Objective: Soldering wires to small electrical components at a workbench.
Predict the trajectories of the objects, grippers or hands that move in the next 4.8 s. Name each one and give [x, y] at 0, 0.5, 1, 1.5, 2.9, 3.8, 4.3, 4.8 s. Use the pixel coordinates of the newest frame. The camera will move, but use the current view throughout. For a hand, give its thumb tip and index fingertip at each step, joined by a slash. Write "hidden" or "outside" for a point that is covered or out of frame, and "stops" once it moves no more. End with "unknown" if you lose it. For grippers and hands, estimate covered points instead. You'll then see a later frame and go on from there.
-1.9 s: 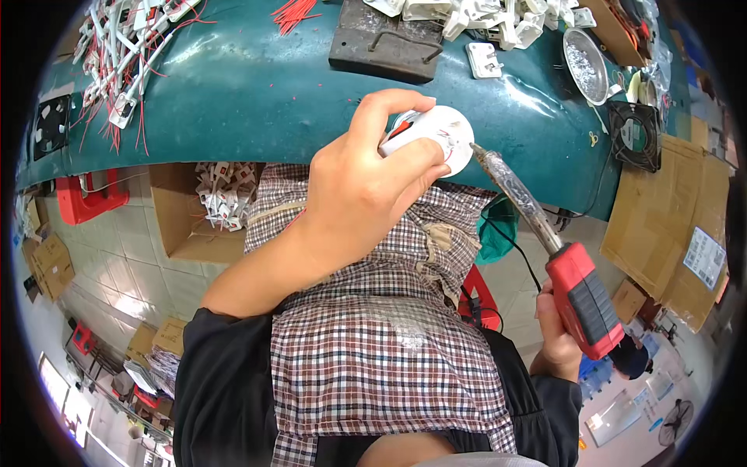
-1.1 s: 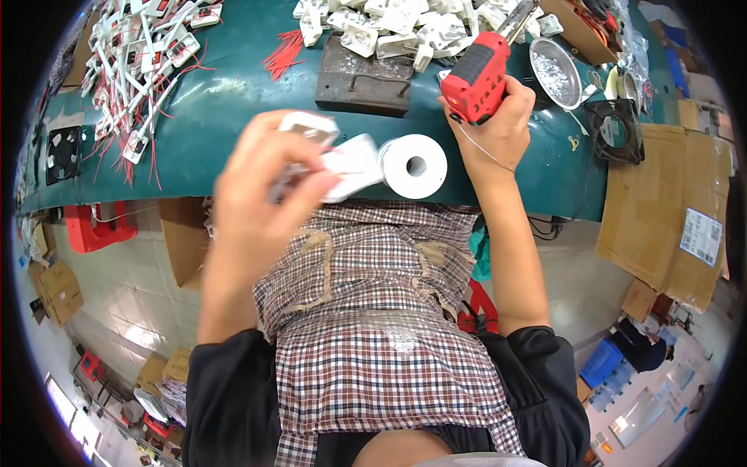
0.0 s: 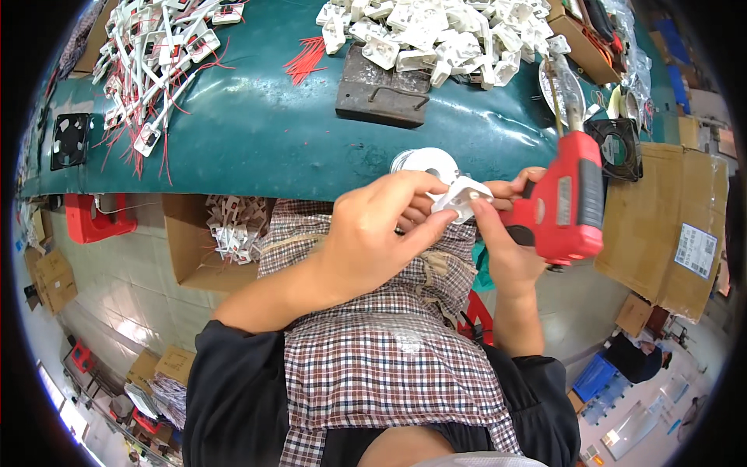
red soldering gun: [567, 196] [505, 166] [515, 177] [557, 204] [553, 148] [555, 159] [551, 168] [572, 186]
white plastic plug base: [462, 198] [439, 185] stops
white switch housing with red wires: [147, 139] [147, 139] [140, 138] [133, 138] [446, 118] [453, 175] [450, 180] [436, 158]
left hand: [447, 215]/[443, 196] [434, 198]/[412, 196] [158, 129]/[157, 115] [151, 139]/[127, 129] [402, 158]/[448, 102] [416, 197]/[473, 142] [414, 207]/[469, 148] [411, 197]/[445, 142]
right hand: [468, 209]/[516, 166] [455, 179]/[497, 149] [455, 190]/[501, 161] [486, 209]/[526, 181] [454, 147]/[505, 122] [461, 176]/[510, 141] [455, 188]/[501, 145] [464, 183]/[520, 148]

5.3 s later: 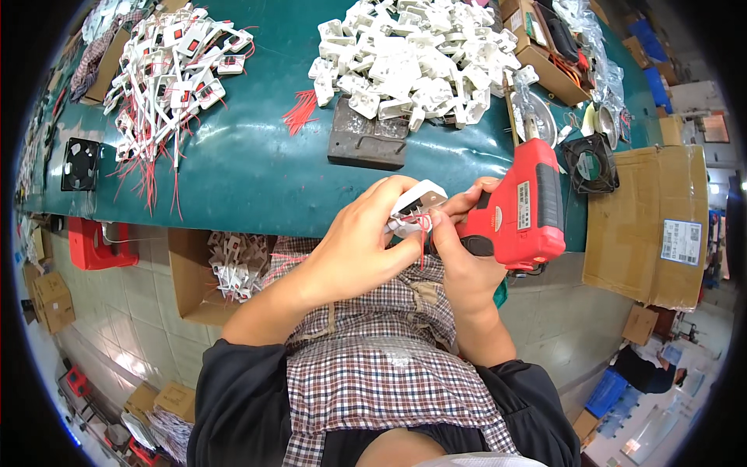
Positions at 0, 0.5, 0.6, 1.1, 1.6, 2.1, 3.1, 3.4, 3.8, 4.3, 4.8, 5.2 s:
red soldering gun: [525, 205] [530, 211] [525, 210] [486, 214] [501, 236] [533, 325] [512, 317] [524, 319] [513, 315] [548, 306] [470, 263] [508, 242]
white switch housing with red wires: [416, 203] [408, 212] [403, 209] [373, 221] [382, 217] [388, 216] [392, 215] [392, 214] [392, 214] [392, 214] [387, 212] [389, 206]
left hand: [417, 233]/[421, 194] [425, 239]/[411, 212] [424, 233]/[409, 212] [394, 224]/[380, 204] [397, 211]/[385, 199] stops
right hand: [428, 222]/[471, 182] [441, 223]/[486, 188] [436, 225]/[478, 188] [427, 235]/[457, 196] [434, 259]/[471, 220] [475, 342]/[487, 322] [467, 330]/[472, 319] [472, 332]/[479, 322] [469, 329]/[475, 320] [484, 317]/[498, 299] [391, 266]/[419, 249] [430, 245]/[463, 214]

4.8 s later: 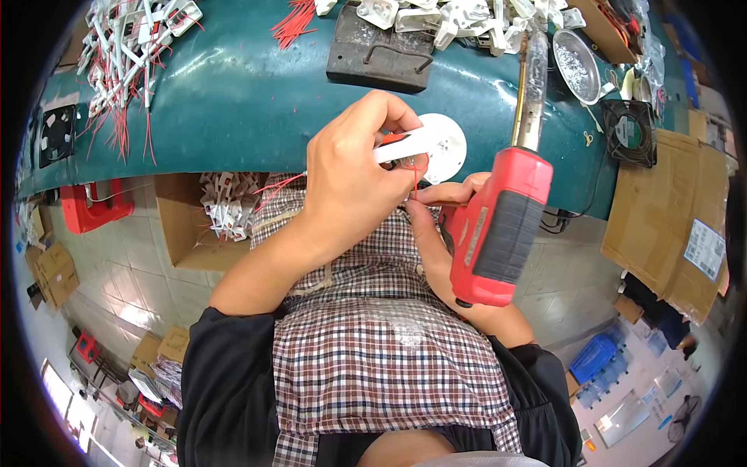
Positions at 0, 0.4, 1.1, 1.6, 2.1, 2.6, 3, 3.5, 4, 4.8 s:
red soldering gun: [502, 222] [553, 205] [520, 182] [584, 241] [579, 295] [568, 282] [567, 280] [573, 287] [567, 280] [529, 27]
white switch housing with red wires: [403, 146] [407, 138] [401, 126] [405, 137] stops
left hand: [419, 153]/[406, 127] [421, 168]/[419, 104] [423, 163]/[423, 152] [429, 164]/[421, 163] [425, 166]/[427, 159] stops
right hand: [404, 214]/[441, 197] [454, 192]/[505, 161] [449, 178]/[495, 155] [515, 235]/[544, 201] [528, 304]/[542, 285] [523, 291]/[533, 277] [532, 284]/[542, 273] [534, 289]/[548, 271] [534, 287]/[544, 273] [519, 49]/[544, 24]

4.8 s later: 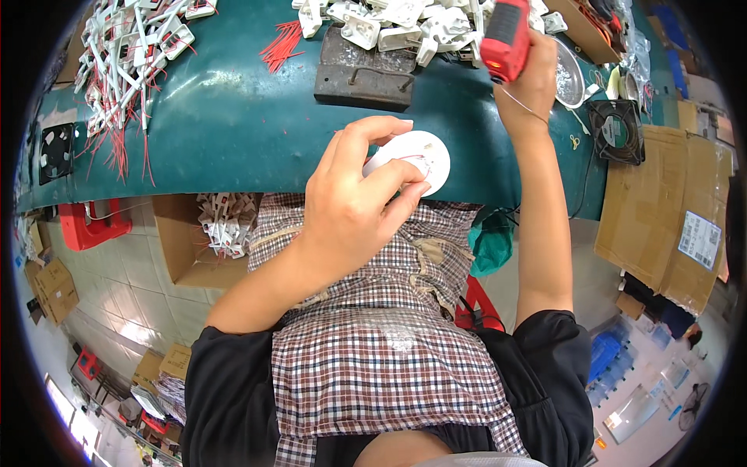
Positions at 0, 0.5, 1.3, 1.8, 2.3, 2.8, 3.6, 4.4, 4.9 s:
red soldering gun: [505, 35] [529, 83] [531, 54] [593, 132] [518, 148] [505, 132] [567, 207] [553, 137] [550, 140]
white plastic plug base: hidden [508, 71] [507, 79] [473, 179] [429, 173] [411, 168] [420, 170] stops
white switch housing with red wires: [176, 42] [176, 42] [176, 42] [176, 42] [176, 42] [176, 42] [186, 30] [413, 109] [429, 122]
left hand: [413, 184]/[410, 176] [419, 187]/[413, 177] [183, 181]/[180, 179] [460, 205]/[497, 135] [426, 189]/[434, 147] [404, 160]/[406, 127] [192, 45]/[175, 23] [393, 142]/[398, 90] [395, 151]/[418, 112]
right hand: [498, 58]/[520, 31] [518, 95]/[543, 77] [522, 77]/[546, 55] [499, 151]/[546, 116] [437, 172]/[482, 137] [436, 164]/[484, 135] [487, 198]/[526, 177] [449, 136]/[492, 105] [444, 139]/[495, 109]

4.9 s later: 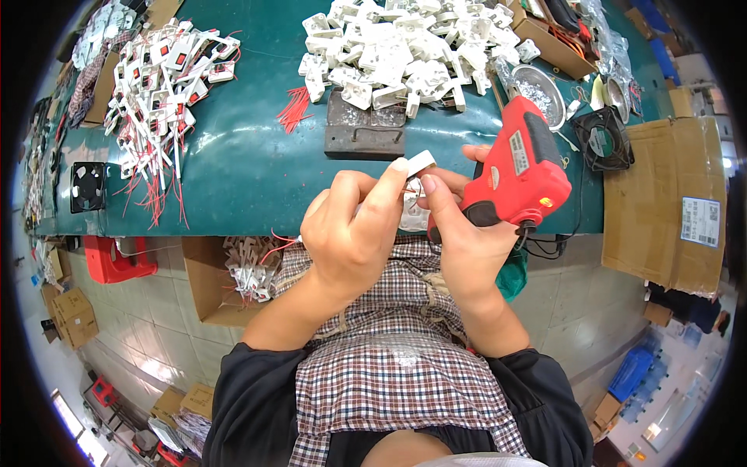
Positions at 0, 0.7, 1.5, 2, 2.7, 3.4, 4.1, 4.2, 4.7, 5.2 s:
red soldering gun: [518, 166] [517, 167] [496, 184] [493, 192] [552, 310] [527, 302] [527, 305] [532, 307] [546, 302] [553, 269]
white switch housing with red wires: [414, 168] [414, 175] [373, 200] [376, 211] [387, 211] [391, 210] [390, 207] [391, 206] [391, 205] [388, 191]
left hand: [393, 195]/[403, 161] [403, 207]/[395, 157] [404, 215]/[395, 187] [397, 212]/[385, 199] [399, 209]/[389, 202] [400, 207]/[392, 202] [400, 206]/[392, 200] [400, 206]/[392, 200] [402, 205]/[393, 201] [403, 203]/[393, 186]
right hand: [428, 181]/[469, 148] [434, 199]/[469, 154] [427, 221]/[451, 170] [440, 226]/[467, 179] [496, 321]/[504, 299] [485, 315]/[489, 304] [486, 315]/[491, 303] [489, 317]/[494, 305] [494, 313]/[501, 303] [481, 279]/[499, 249]

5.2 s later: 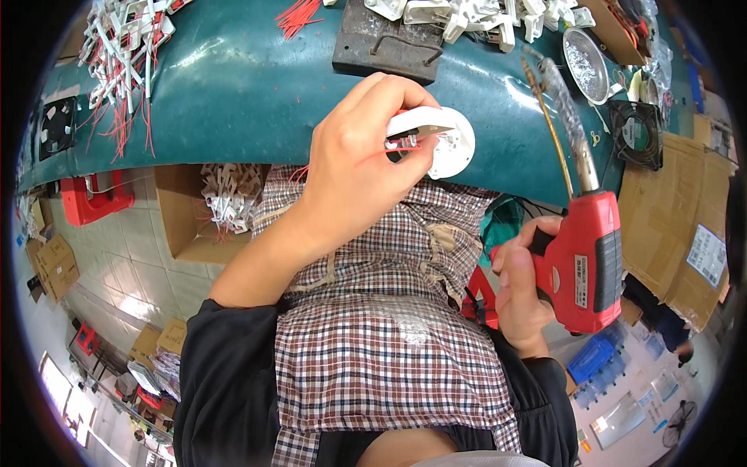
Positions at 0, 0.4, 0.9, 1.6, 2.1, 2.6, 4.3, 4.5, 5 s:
red soldering gun: [586, 259] [544, 187] [569, 181] [538, 187] [597, 278] [559, 294] [572, 298] [621, 287] [635, 73]
white switch housing with red wires: [419, 123] [432, 123] [433, 106] [408, 123] [415, 126] [418, 127] stops
left hand: [429, 140]/[423, 118] [429, 142]/[435, 107] [425, 126]/[445, 89] [430, 155]/[424, 151] [429, 159]/[427, 155] [431, 162]/[430, 153] [434, 166]/[434, 157] [434, 166]/[435, 157] [429, 168]/[429, 157]
right hand: [505, 250]/[532, 220] [421, 168]/[483, 130] [475, 166]/[514, 146] [473, 178]/[514, 158] [537, 293]/[559, 240] [510, 300]/[524, 282] [527, 298]/[538, 286] [577, 276]/[584, 267] [579, 70]/[616, 61]

